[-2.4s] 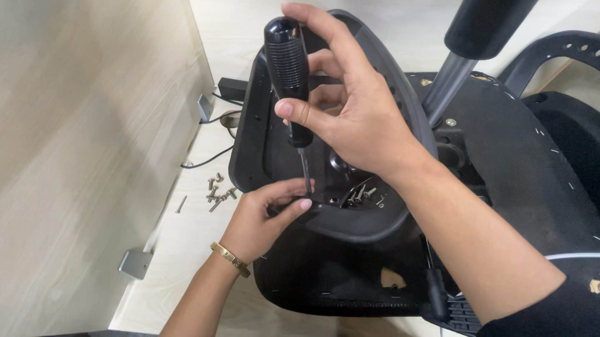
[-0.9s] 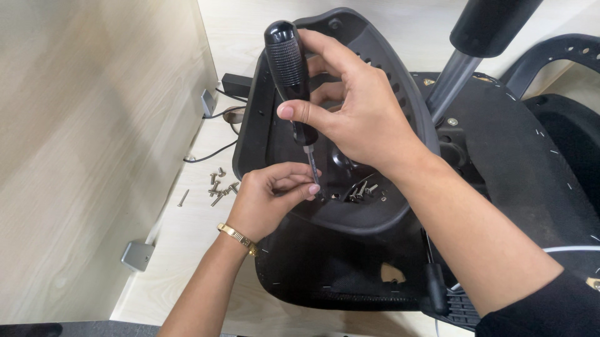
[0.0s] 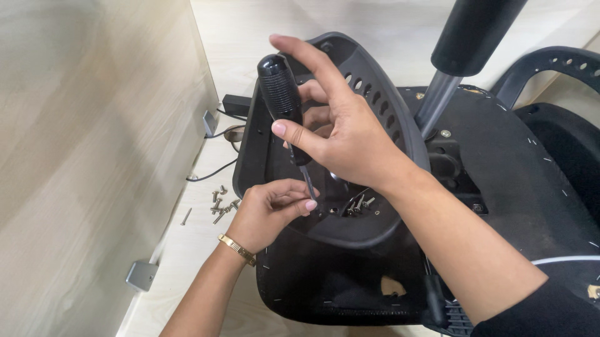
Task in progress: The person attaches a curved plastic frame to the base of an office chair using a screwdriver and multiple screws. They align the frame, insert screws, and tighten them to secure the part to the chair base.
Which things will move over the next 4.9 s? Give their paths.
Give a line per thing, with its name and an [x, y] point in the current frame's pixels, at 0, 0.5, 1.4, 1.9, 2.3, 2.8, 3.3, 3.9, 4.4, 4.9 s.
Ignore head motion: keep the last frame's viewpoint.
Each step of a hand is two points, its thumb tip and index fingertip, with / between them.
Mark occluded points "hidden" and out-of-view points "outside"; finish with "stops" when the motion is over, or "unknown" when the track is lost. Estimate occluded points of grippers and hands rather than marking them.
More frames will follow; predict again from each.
black-handled screwdriver: [290, 126] [304, 120] [414, 150] [456, 151] [452, 139] [486, 178] [365, 131] [320, 105] [309, 102] [310, 97]
curved black plastic armrest frame: [361, 232] [363, 234] [342, 238] [355, 218] [359, 212] [366, 209] [351, 200] stops
left hand: [312, 205]/[315, 193] [316, 225]/[317, 212] [249, 171]/[258, 167] [248, 190]/[253, 182] [249, 206]/[259, 223] [269, 209]/[252, 220] [351, 211]/[360, 194] [339, 180]/[339, 173] [333, 173]/[335, 167] [333, 180]/[340, 171]
right hand: [275, 134]/[280, 43] [289, 126]/[300, 41] [376, 165]/[398, 153] [401, 161]/[426, 154] [415, 136]/[438, 126] [440, 132]/[452, 130] [383, 63]/[379, 74] [310, 97]/[307, 79] [301, 119]/[295, 110] [304, 119]/[318, 118]

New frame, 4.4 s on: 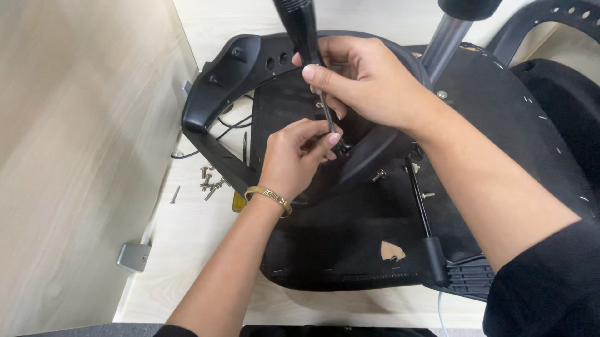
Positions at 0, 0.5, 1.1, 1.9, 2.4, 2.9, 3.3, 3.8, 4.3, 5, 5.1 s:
black-handled screwdriver: [311, 56] [312, 51] [313, 71] [300, 74] [281, 80] [285, 86] [280, 88] [273, 95] [265, 120] [265, 87] [265, 89]
left hand: [339, 137]/[340, 130] [339, 144]/[345, 135] [332, 144]/[338, 128] [338, 143]/[345, 135] [347, 144]/[348, 139] [350, 145]/[348, 142] [350, 144]/[347, 141] [347, 147]/[349, 146] [349, 149]/[340, 144] [347, 145]/[342, 150] [347, 146]/[340, 154]
right hand: [305, 74]/[296, 67] [307, 73]/[321, 75] [303, 74]/[317, 71] [298, 102]/[306, 73] [303, 106]/[292, 93] [303, 117]/[297, 110] [301, 101]/[284, 105] [271, 124]/[241, 49] [277, 148]/[206, 87] [248, 82]/[206, 30] [245, 82]/[208, 40]

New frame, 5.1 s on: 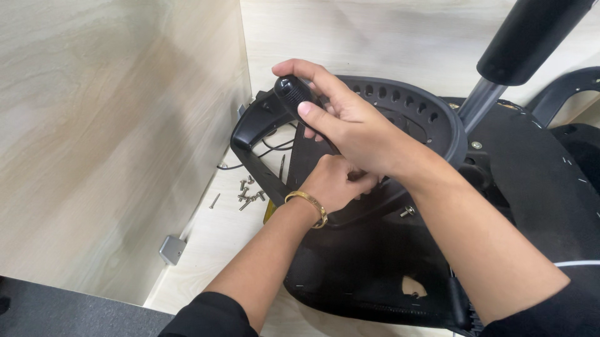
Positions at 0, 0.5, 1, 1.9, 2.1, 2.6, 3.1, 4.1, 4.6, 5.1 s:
black-handled screwdriver: [311, 117] [325, 117] [319, 120] [333, 110] [340, 104] [325, 118] [324, 119] [360, 110] [346, 121] [350, 115]
left hand: [376, 177]/[369, 183] [344, 212]/[324, 207] [326, 195]/[323, 199] [324, 200]/[322, 204] [325, 199]/[322, 202] [318, 205]/[322, 203] [322, 205]/[324, 204] [329, 196]/[321, 202] stops
right hand: [299, 111]/[274, 74] [310, 113]/[294, 68] [287, 124]/[284, 76] [315, 93]/[301, 56] [312, 101]/[308, 58] [314, 95]/[291, 70] [309, 109]/[293, 69] [341, 100]/[332, 53] [323, 128]/[313, 67] [330, 115]/[316, 66]

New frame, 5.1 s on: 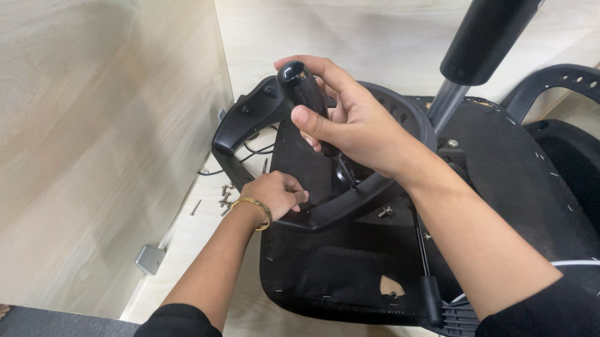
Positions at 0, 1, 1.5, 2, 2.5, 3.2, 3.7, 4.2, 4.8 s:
black-handled screwdriver: [316, 115] [313, 116] [313, 116] [303, 119] [307, 115] [308, 116] [309, 110] [318, 99] [315, 100]
left hand: [307, 196]/[301, 202] [308, 196]/[304, 201] [309, 197]/[305, 203] [321, 198]/[316, 192] [361, 184]/[360, 177] [363, 181]/[355, 180] [363, 182]/[355, 179] [363, 184]/[350, 179] [356, 182]/[351, 176]
right hand: [294, 116]/[280, 68] [307, 104]/[289, 77] [295, 127]/[289, 89] [285, 123]/[280, 88] [306, 94]/[284, 79] [290, 105]/[277, 74] [303, 82]/[286, 59] [305, 86]/[303, 50] [306, 96]/[302, 51]

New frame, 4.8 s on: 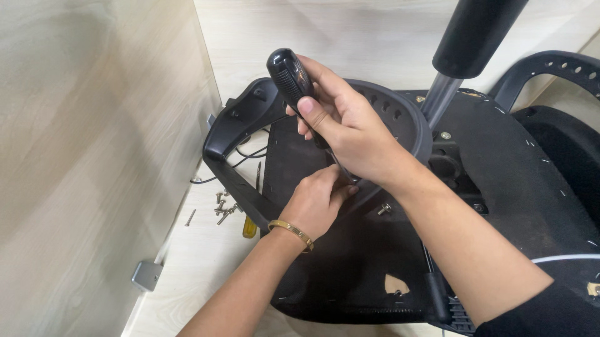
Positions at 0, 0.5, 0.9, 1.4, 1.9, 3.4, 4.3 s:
black-handled screwdriver: [306, 108] [316, 116] [327, 130] [326, 133] [314, 129] [305, 121] [314, 108]
curved black plastic armrest frame: [358, 198] [353, 203] [347, 205] stops
left hand: [351, 187]/[346, 181] [320, 208]/[307, 205] [297, 202]/[298, 199] [293, 199]/[297, 197] [296, 199]/[300, 198] [294, 198]/[299, 201] [295, 202]/[299, 203]
right hand: [297, 104]/[290, 58] [314, 109]/[296, 66] [308, 103]/[299, 89] [309, 115]/[304, 103] [312, 94]/[299, 113] [304, 131]/[293, 106] [305, 118]/[306, 99]

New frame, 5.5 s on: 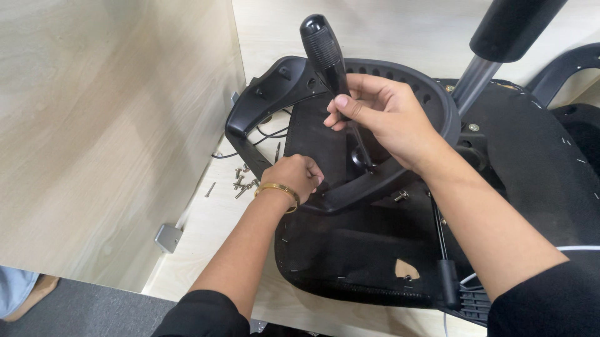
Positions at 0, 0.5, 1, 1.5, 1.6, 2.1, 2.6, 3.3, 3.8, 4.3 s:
black-handled screwdriver: [337, 84] [342, 83] [346, 82] [348, 80] [350, 78] [346, 80] [357, 74] [341, 80] [348, 82] [349, 98]
left hand: [317, 181]/[320, 183] [316, 180]/[319, 182] [325, 154]/[320, 179] [255, 117]/[280, 112] [254, 126]/[275, 120] [278, 124]/[297, 133] [280, 124]/[299, 134] [282, 124]/[301, 136] [285, 124]/[301, 136] [280, 119]/[297, 131]
right hand: [338, 99]/[326, 83] [333, 105]/[325, 89] [336, 97]/[326, 81] [339, 91]/[331, 77] [341, 89]/[334, 79] [349, 80]/[329, 79] [354, 79]/[336, 75] [339, 97]/[330, 70] [337, 95]/[336, 88] [344, 81]/[331, 78]

